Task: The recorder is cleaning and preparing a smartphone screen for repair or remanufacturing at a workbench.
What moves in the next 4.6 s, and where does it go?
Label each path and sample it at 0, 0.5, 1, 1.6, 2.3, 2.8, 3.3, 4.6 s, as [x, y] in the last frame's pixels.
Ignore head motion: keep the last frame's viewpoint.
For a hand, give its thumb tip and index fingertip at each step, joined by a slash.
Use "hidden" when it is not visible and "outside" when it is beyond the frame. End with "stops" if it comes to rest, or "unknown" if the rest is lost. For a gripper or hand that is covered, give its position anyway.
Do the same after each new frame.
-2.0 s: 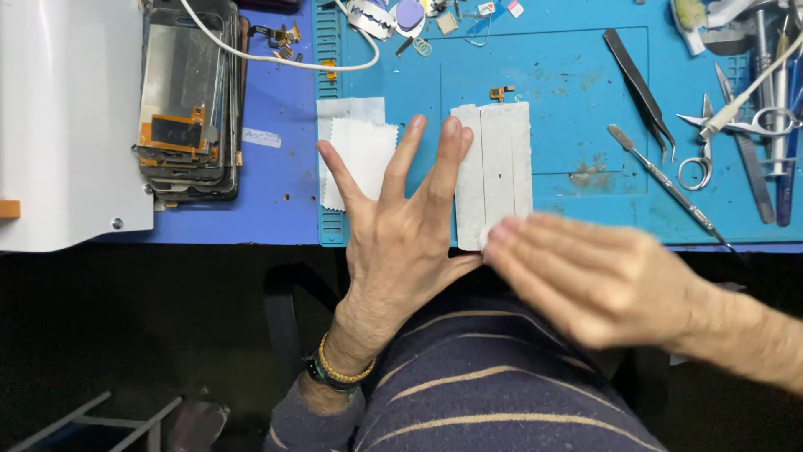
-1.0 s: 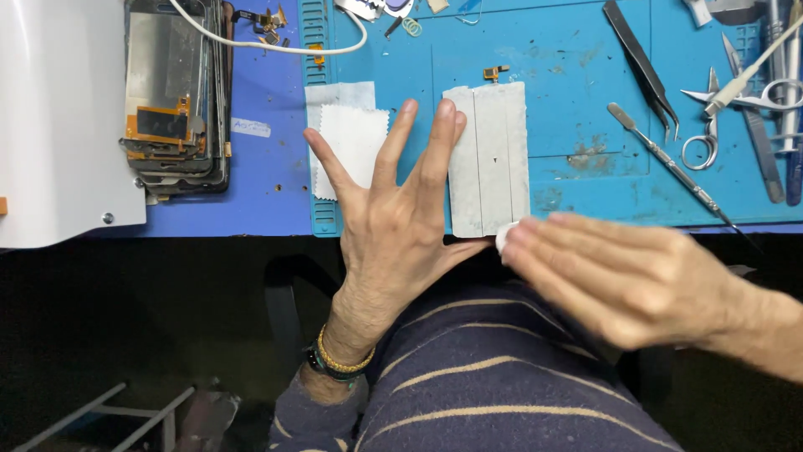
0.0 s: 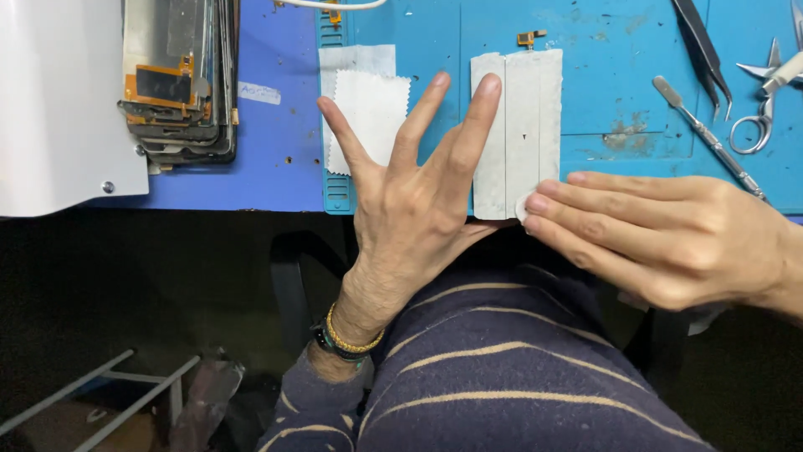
small white plastic piece with holes: [523, 208] [504, 209] [503, 196] [498, 191] [518, 182] [537, 164] [533, 135] hidden
left hand: [539, 228]/[483, 95] [524, 199]/[483, 94] [523, 219]/[481, 86] [522, 209]/[481, 86] [522, 226]/[485, 87] [508, 227]/[518, 114] [510, 219]/[528, 115] [521, 214]/[485, 79]
right hand: [565, 236]/[526, 214] [548, 240]/[508, 213] [543, 222]/[514, 198] [534, 211]/[510, 186] [550, 213]/[526, 188] [565, 213]/[540, 190] [584, 191]/[543, 150] [524, 164]/[493, 127]

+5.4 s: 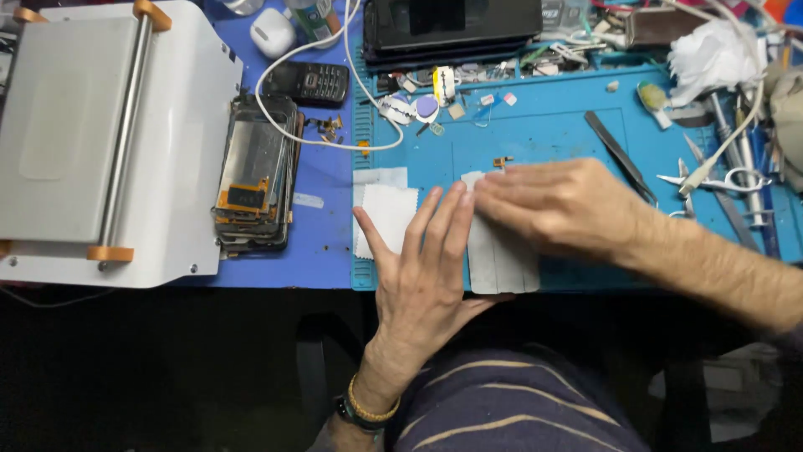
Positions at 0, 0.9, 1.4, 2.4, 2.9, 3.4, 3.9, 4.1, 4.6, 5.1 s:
phone screen covered in white tape: [502, 232] [502, 232] [502, 232] [502, 232] [502, 232] [497, 212] [523, 208] [565, 231] [476, 172] [485, 178]
small white plastic piece with holes: hidden hidden [491, 292] [590, 210] [645, 166] [659, 163] stops
metal spatula tool: [623, 226] [623, 226] [623, 226] [623, 226] [623, 226] [623, 226] [623, 226] [623, 226] [623, 226] [683, 220]
left hand: [515, 295]/[463, 196] [502, 295]/[462, 193] [502, 300]/[475, 196] [522, 294]/[481, 211] [522, 292]/[476, 216] [519, 277]/[478, 220] [529, 295]/[477, 213] [493, 247]/[467, 189] [472, 197]/[493, 185] [495, 204]/[491, 171]
right hand: [514, 240]/[480, 214] [535, 259]/[504, 238] [536, 273]/[506, 252] [677, 193]/[656, 172] [670, 191]/[658, 166] [543, 221]/[534, 163] [555, 232]/[554, 218] [574, 237]/[606, 226] [755, 172]/[772, 156] [678, 258]/[703, 240]

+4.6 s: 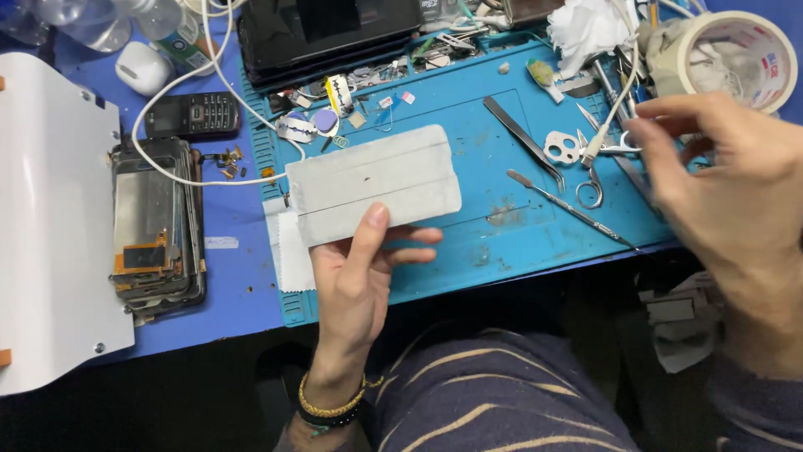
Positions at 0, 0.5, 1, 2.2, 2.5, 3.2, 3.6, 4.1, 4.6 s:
phone screen covered in white tape: [374, 185] [385, 189] [398, 191] [397, 189] [396, 193] [402, 188] stops
metal spatula tool: [573, 211] [567, 201] [587, 137] [535, 138] stops
metal scalpel: [624, 163] [624, 163] [624, 163] [624, 163] [624, 163] [470, 211] [467, 197] [453, 199] [448, 194]
left hand: [378, 210]/[401, 192] [403, 211]/[396, 178] [414, 212]/[409, 182] [411, 214]/[418, 188] [399, 211]/[412, 190] [409, 213]/[417, 198] [412, 213]/[420, 198] [404, 196]/[417, 195] [400, 195]/[413, 193]
right hand: [633, 136]/[642, 119] [587, 228]/[606, 206] [609, 151]/[625, 135] unknown

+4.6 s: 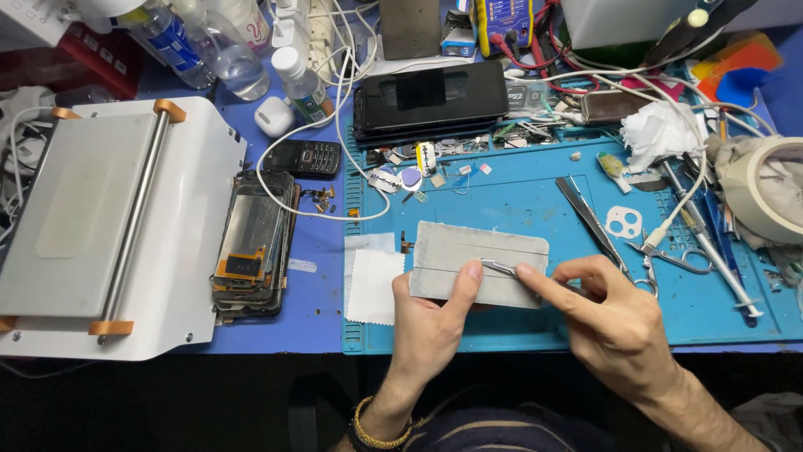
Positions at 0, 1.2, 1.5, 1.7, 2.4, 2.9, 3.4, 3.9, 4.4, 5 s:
metal scalpel: [517, 272] [527, 263] [516, 269] [514, 270] [513, 268] [518, 268] [536, 261] [511, 263] stops
left hand: [476, 268]/[486, 267] [472, 272]/[476, 264] [479, 276]/[483, 270] [482, 279]/[486, 273] [480, 277]/[487, 268] [479, 275]/[485, 266] [473, 271]/[478, 260] [475, 276]/[483, 267] [469, 271]/[485, 265] [446, 260]/[484, 264]
right hand: [576, 303]/[525, 269] [577, 285]/[540, 263] [572, 289]/[530, 267] [575, 293]/[528, 267] [570, 292]/[527, 267] [572, 290]/[534, 267] [571, 278]/[548, 260] [546, 287]/[520, 257] stops

